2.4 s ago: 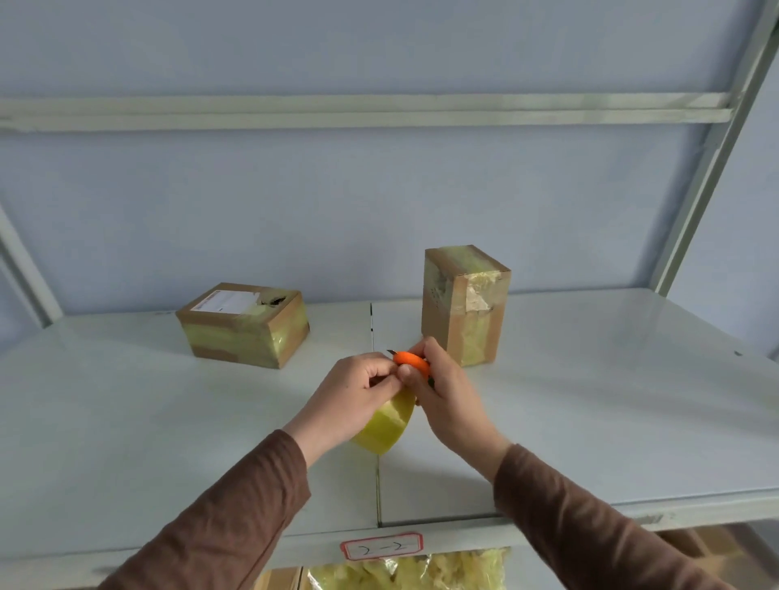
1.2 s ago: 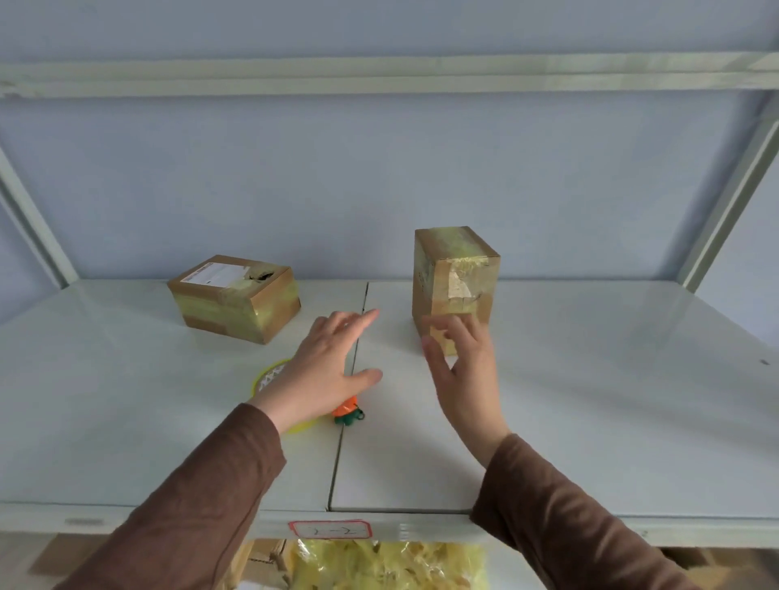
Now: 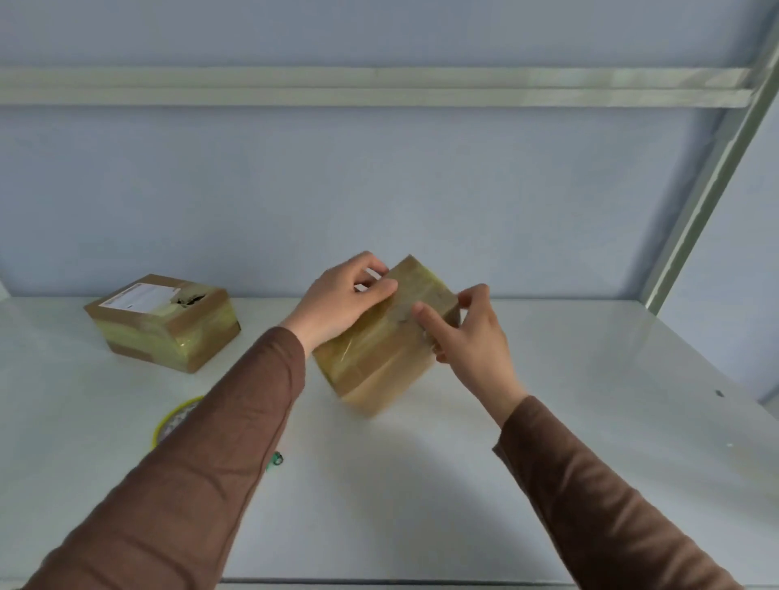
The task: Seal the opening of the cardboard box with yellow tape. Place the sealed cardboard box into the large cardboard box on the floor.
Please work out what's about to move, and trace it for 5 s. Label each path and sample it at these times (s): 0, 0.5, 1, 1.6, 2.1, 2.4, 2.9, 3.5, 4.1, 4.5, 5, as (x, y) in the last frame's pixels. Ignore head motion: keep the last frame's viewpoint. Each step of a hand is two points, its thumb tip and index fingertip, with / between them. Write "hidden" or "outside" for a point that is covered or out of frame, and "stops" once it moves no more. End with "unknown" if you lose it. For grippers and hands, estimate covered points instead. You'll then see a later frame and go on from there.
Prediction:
plain taped cardboard box: (387, 335) (394, 390) (396, 389) (398, 376) (401, 408) (401, 410) (405, 404) (401, 419) (400, 373) (412, 387) (415, 388)
left hand: (397, 282)/(389, 275) (363, 287)/(376, 284) (379, 393)/(398, 343) (327, 311)/(368, 333) (402, 415)/(398, 344) (402, 420)/(403, 352) (335, 339)/(344, 348) (369, 377)/(355, 361) (404, 412)/(399, 368) (409, 357)/(380, 334) (398, 355)/(405, 355)
right hand: (418, 301)/(451, 306) (439, 366)/(456, 307) (418, 378)/(407, 347) (459, 316)/(430, 339) (428, 406)/(425, 349) (425, 417)/(420, 358) (477, 340)/(473, 358) (438, 378)/(444, 358) (458, 356)/(466, 317) (430, 338)/(449, 328) (436, 354)/(428, 339)

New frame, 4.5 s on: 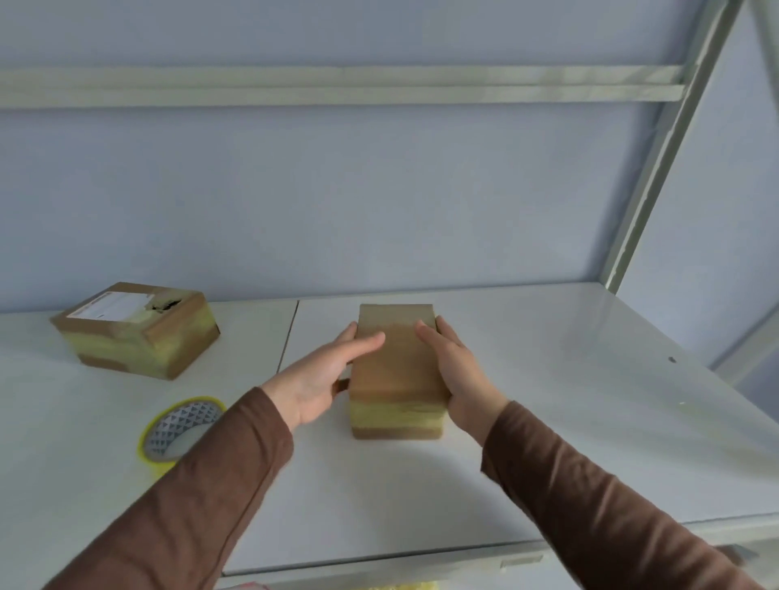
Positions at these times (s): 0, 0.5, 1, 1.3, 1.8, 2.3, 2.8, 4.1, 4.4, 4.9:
plain taped cardboard box: (397, 371) (400, 372) (402, 370) (396, 369) (583, 384) outside outside outside outside outside
left hand: (393, 341)/(363, 324) (382, 342)/(388, 343) (364, 329)/(361, 336) (382, 363)/(386, 356) (523, 397)/(524, 366) outside outside outside outside outside
right hand: (411, 323)/(429, 314) (418, 339)/(410, 326) (441, 316)/(418, 330) (420, 362)/(428, 356) (617, 447)/(623, 417) outside outside outside outside outside

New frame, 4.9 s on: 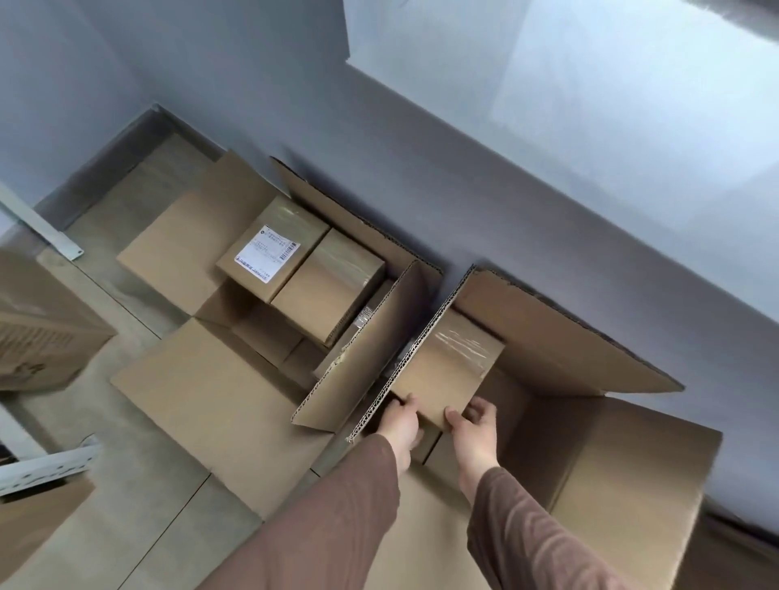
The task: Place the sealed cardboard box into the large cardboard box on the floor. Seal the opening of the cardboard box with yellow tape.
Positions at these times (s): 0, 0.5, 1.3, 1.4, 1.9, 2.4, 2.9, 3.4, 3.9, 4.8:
left hand: (415, 394)/(406, 398) (391, 403)/(384, 412) unknown
right hand: (447, 414)/(463, 402) (439, 393)/(471, 375) unknown

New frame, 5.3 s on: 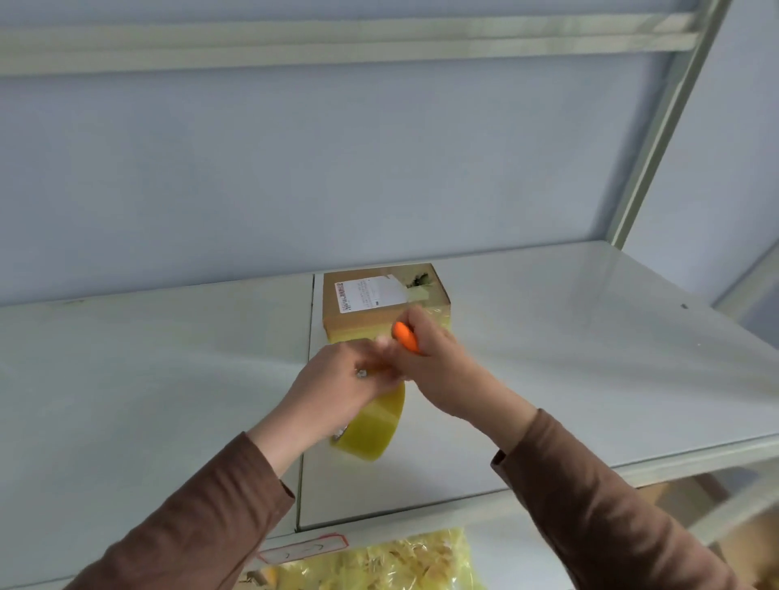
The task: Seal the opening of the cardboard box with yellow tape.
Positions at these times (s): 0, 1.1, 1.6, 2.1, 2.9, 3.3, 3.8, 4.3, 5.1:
cardboard box with white label: (386, 304) (386, 304) (386, 304) (386, 304) (388, 316) (389, 331) (390, 332) (389, 304) (387, 305)
yellow tape roll: (369, 416) (468, 381) (458, 374) (456, 377) (454, 379) (438, 266) (449, 283) (446, 388) (444, 387)
orange carrot-shaped cutter: (405, 337) (490, 351) (474, 341) (473, 348) (474, 346) (490, 269) (490, 291) (471, 371) (465, 302)
left hand: (407, 371)/(406, 368) (446, 244)/(445, 247) (429, 266)/(428, 262) (402, 241)/(414, 227) (408, 330)/(420, 273) (396, 281)/(413, 269) (406, 322)/(429, 279) (396, 297)/(425, 254) (459, 330)/(464, 341)
right hand: (371, 337)/(399, 341) (452, 340)/(448, 326) (440, 329)/(439, 325) (439, 336)/(439, 329) (441, 337)/(437, 326) (458, 260)/(460, 231) (455, 281)/(452, 297) (438, 359)/(452, 382) (458, 304)/(458, 298)

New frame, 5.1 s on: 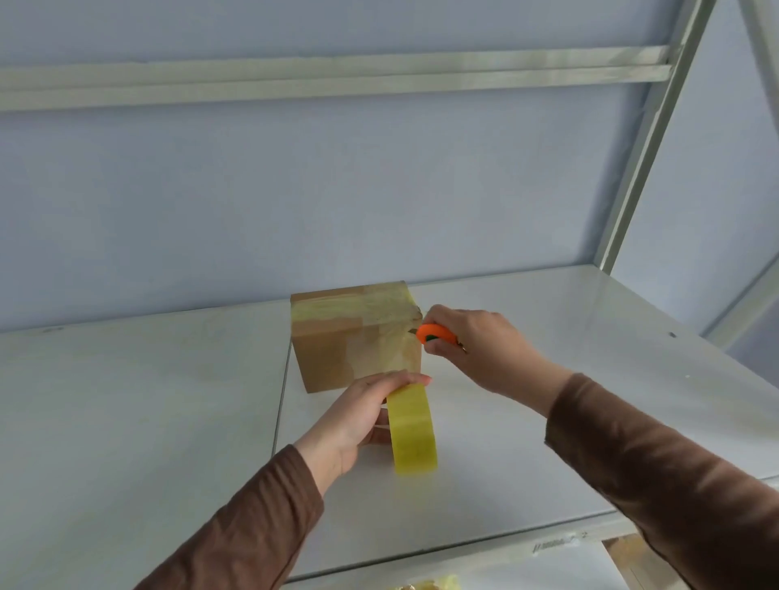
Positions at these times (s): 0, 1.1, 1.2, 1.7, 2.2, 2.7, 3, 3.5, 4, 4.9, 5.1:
cardboard box with white label: (355, 336) (355, 336) (355, 336) (355, 336) (355, 336) (355, 336) (355, 336) (363, 339) (359, 343) (345, 360) (345, 360)
yellow tape roll: (410, 428) (377, 456) (374, 457) (376, 421) (423, 424) (422, 427) (420, 428) (418, 429) (417, 424) (399, 311) (396, 307)
orange carrot-shaped cutter: (437, 335) (421, 326) (418, 321) (450, 381) (456, 390) (444, 390) (444, 391) (442, 396) (439, 394) (439, 349) (430, 347)
left hand: (425, 368)/(434, 377) (391, 396)/(414, 412) (389, 396)/(413, 410) (387, 356)/(398, 355) (395, 259)/(407, 261) (392, 278)/(368, 251) (358, 264)/(359, 239) (395, 272)/(372, 307) (371, 341)/(385, 292) (374, 353)/(387, 304) (372, 348)/(385, 313)
right hand: (427, 338)/(428, 332) (402, 348)/(406, 315) (386, 332)/(405, 313) (417, 365)/(409, 330) (416, 381)/(407, 373) (413, 376)/(404, 380) (413, 377)/(404, 379) (412, 381)/(402, 384) (409, 375)/(399, 366) (410, 347)/(402, 334) (400, 340)/(395, 336)

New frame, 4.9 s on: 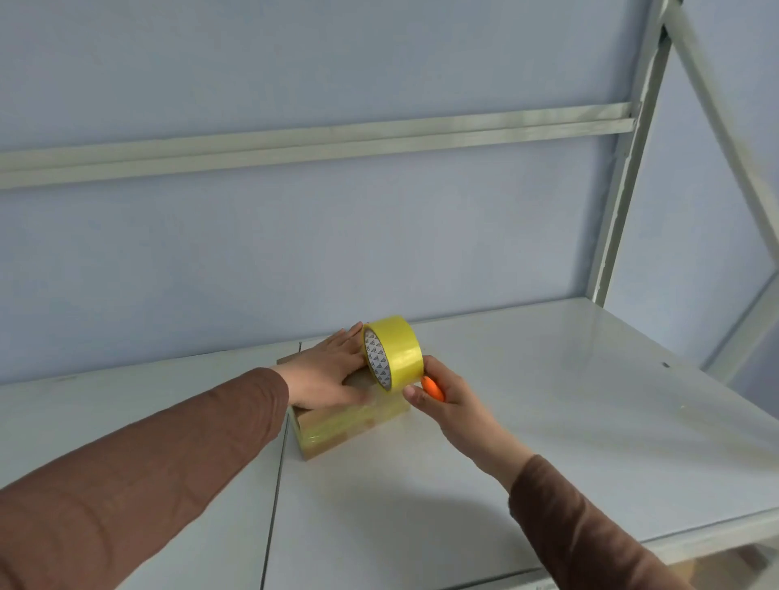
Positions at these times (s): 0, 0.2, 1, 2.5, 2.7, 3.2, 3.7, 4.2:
cardboard box with white label: (344, 401) (344, 401) (344, 393) (331, 398) (328, 397) (337, 378) stops
yellow tape roll: (393, 353) (391, 349) (423, 395) (396, 394) (389, 378) (396, 468) (389, 474) (389, 474)
orange carrot-shaped cutter: (432, 388) (424, 386) (474, 391) (443, 413) (433, 413) (422, 434) (417, 449) (407, 369)
left hand: (373, 393)/(384, 345) (370, 388)/(383, 353) (374, 360)/(385, 344) (349, 354)/(370, 330) (365, 401)/(368, 333) (349, 376)/(381, 354) (372, 401)/(382, 423) (375, 412)/(403, 431)
right hand: (404, 387)/(397, 374) (395, 380)/(391, 376) (432, 385)/(425, 374) (410, 406)/(408, 414) (400, 409)/(396, 409) (385, 436)/(397, 449) (376, 435)/(406, 465) (400, 376)/(397, 368)

